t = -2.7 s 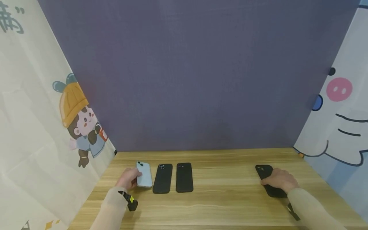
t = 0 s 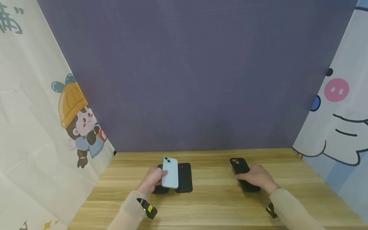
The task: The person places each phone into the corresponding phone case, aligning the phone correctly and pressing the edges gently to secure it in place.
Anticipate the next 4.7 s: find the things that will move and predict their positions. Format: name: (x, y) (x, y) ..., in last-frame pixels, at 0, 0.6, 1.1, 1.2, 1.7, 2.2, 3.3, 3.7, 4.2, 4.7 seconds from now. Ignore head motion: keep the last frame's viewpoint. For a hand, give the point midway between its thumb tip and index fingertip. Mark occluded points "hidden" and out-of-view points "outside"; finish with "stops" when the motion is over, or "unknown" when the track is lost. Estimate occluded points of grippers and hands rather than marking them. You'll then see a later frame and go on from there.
light blue phone: (170, 172) (175, 174) (178, 173) (178, 173) (181, 172) (183, 173) (189, 174) (191, 174) (193, 174) (194, 175)
black phone case: (244, 174) (239, 174) (235, 174) (234, 174) (230, 174) (226, 174) (217, 176) (214, 175) (212, 174) (209, 175)
left hand: (167, 173) (172, 174) (175, 174) (175, 173) (177, 172) (179, 173) (185, 174) (187, 175) (189, 175) (192, 175)
right hand: (245, 178) (242, 180) (237, 177) (236, 177) (232, 178) (227, 177) (218, 179) (215, 179) (213, 178) (211, 178)

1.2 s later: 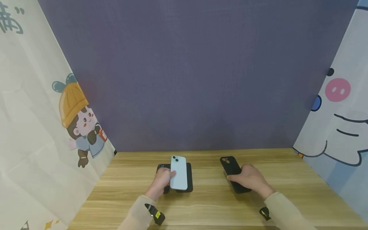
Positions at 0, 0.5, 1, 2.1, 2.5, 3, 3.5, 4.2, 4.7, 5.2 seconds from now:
light blue phone: (179, 172) (182, 172) (184, 173) (190, 174) (191, 174) (193, 174) (195, 175) stops
black phone case: (235, 174) (231, 174) (226, 174) (217, 176) (215, 175) (212, 174) (210, 175) (207, 174) (206, 175) (205, 178)
left hand: (175, 173) (177, 172) (180, 173) (185, 174) (188, 175) (190, 175) (192, 175) (194, 175) (196, 176) (198, 178)
right hand: (237, 177) (232, 178) (228, 177) (219, 179) (216, 179) (213, 178) (211, 178) (209, 177) (207, 178) (210, 178)

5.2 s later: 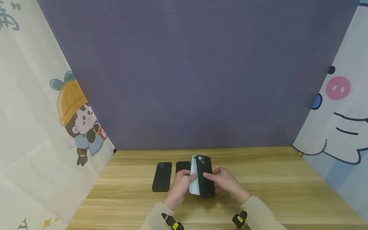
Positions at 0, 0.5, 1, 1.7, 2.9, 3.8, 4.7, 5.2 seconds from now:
black phone case: (205, 176) (205, 177) (204, 177) (204, 177) (202, 185) (201, 189) (204, 173) (204, 170)
left hand: (198, 176) (199, 178) (199, 178) (200, 175) (200, 182) (200, 184) (193, 176) (193, 176)
right hand: (210, 176) (211, 178) (209, 178) (209, 180) (213, 174) (218, 182) (222, 172) (223, 173)

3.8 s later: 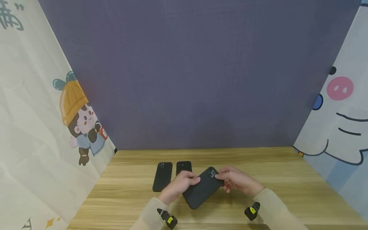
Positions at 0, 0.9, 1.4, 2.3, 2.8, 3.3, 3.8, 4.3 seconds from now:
black phone case: (204, 187) (206, 172) (206, 168) (207, 169) (209, 171) (211, 170) (209, 171) (207, 174)
left hand: (202, 183) (195, 175) (195, 175) (191, 176) (192, 176) (193, 177) (193, 173) (193, 169)
right hand: (220, 181) (223, 171) (225, 171) (223, 165) (225, 165) (226, 163) (226, 165) (223, 168)

